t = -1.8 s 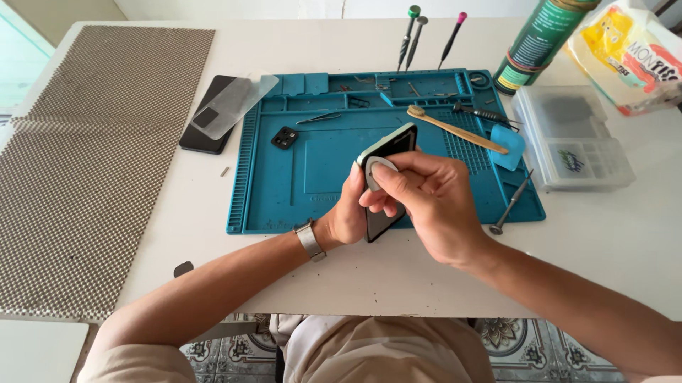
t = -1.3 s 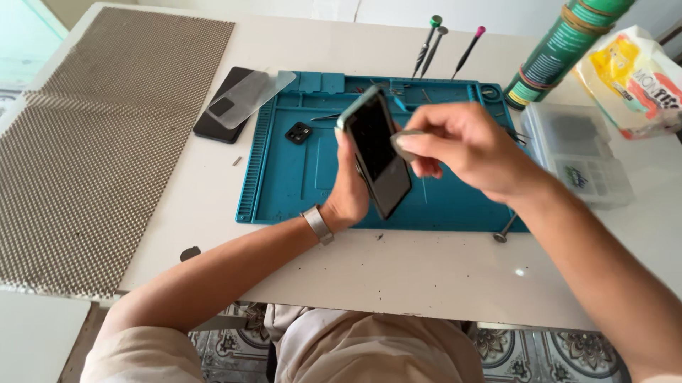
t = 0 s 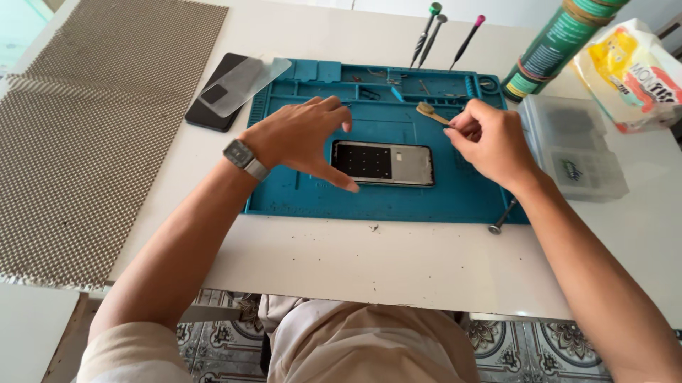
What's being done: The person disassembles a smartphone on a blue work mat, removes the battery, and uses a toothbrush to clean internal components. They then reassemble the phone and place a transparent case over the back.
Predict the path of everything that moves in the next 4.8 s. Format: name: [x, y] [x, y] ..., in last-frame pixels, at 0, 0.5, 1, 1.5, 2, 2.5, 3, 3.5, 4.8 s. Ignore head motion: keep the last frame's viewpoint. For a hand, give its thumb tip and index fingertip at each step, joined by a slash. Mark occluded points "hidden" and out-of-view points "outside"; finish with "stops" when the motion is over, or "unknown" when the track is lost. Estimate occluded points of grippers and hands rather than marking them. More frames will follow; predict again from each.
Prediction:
wooden toothbrush: [442, 120] [455, 126] [464, 106] [469, 114] [457, 126] [466, 135] [459, 135] [462, 147] [467, 120]
translucent phone back cover: [244, 86] [244, 86] [244, 86] [244, 86] [244, 86] [244, 86] [244, 86] [244, 86] [251, 72]
left hand: [346, 193]/[338, 134] [338, 189]/[340, 141] [338, 187]/[339, 139] [347, 186]/[349, 141] [348, 185]/[349, 139] [347, 191]/[347, 143] [346, 183]/[351, 135] [350, 186]/[352, 137] [262, 91]/[223, 61]
right hand: [447, 130]/[459, 129] [461, 122]/[458, 117] [464, 118]/[474, 114] [473, 123]/[482, 127] [468, 128]/[483, 131] [477, 138]/[491, 141] [460, 132]/[482, 133] [464, 153]/[486, 143] [466, 121]/[475, 128]

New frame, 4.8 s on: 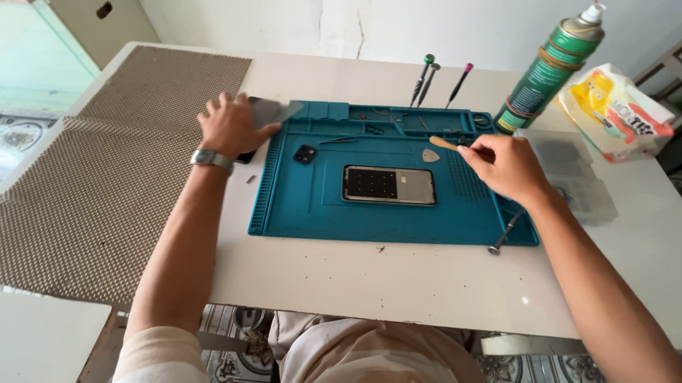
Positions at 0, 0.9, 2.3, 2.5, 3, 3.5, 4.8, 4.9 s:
wooden toothbrush: [458, 149] [481, 171] stops
translucent phone back cover: [269, 113] [386, 169] [440, 126] [442, 123] [421, 160] [424, 162] [471, 161] [472, 162]
square camera lens cover: [305, 154] hidden [326, 137] [362, 120] [389, 139] [395, 134] [422, 187] [423, 187]
left hand: [277, 129]/[245, 104] [372, 148]/[388, 181] [326, 130]/[322, 127] [355, 116]/[361, 111] [379, 137]/[376, 130] [385, 136]/[389, 125] [402, 176]/[379, 194] [404, 176]/[384, 192]
right hand: [460, 151]/[469, 158] [434, 183]/[453, 123] [436, 165]/[470, 117] [439, 164]/[466, 118] [443, 168]/[403, 160] [449, 162]/[405, 165] [431, 191]/[434, 194] [430, 192]/[435, 195]

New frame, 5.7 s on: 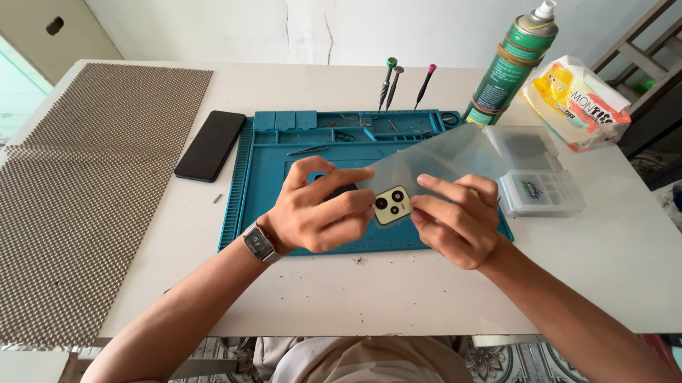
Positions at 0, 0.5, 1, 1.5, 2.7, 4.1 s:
translucent phone back cover: [433, 170] [438, 155] [438, 150] [430, 151] [400, 176] [359, 153]
square camera lens cover: [391, 204] [392, 201] [391, 198] [390, 198] [358, 162] [326, 151]
left hand: [368, 196]/[349, 216] [367, 198]/[341, 228] [376, 200]/[353, 217] [372, 200]/[343, 226] [348, 166]/[335, 162] [326, 155]/[324, 145]
right hand: [409, 204]/[423, 220] [413, 202]/[421, 219] [412, 199]/[415, 213] [412, 198]/[416, 212] [414, 178]/[448, 145] [415, 167]/[414, 162]

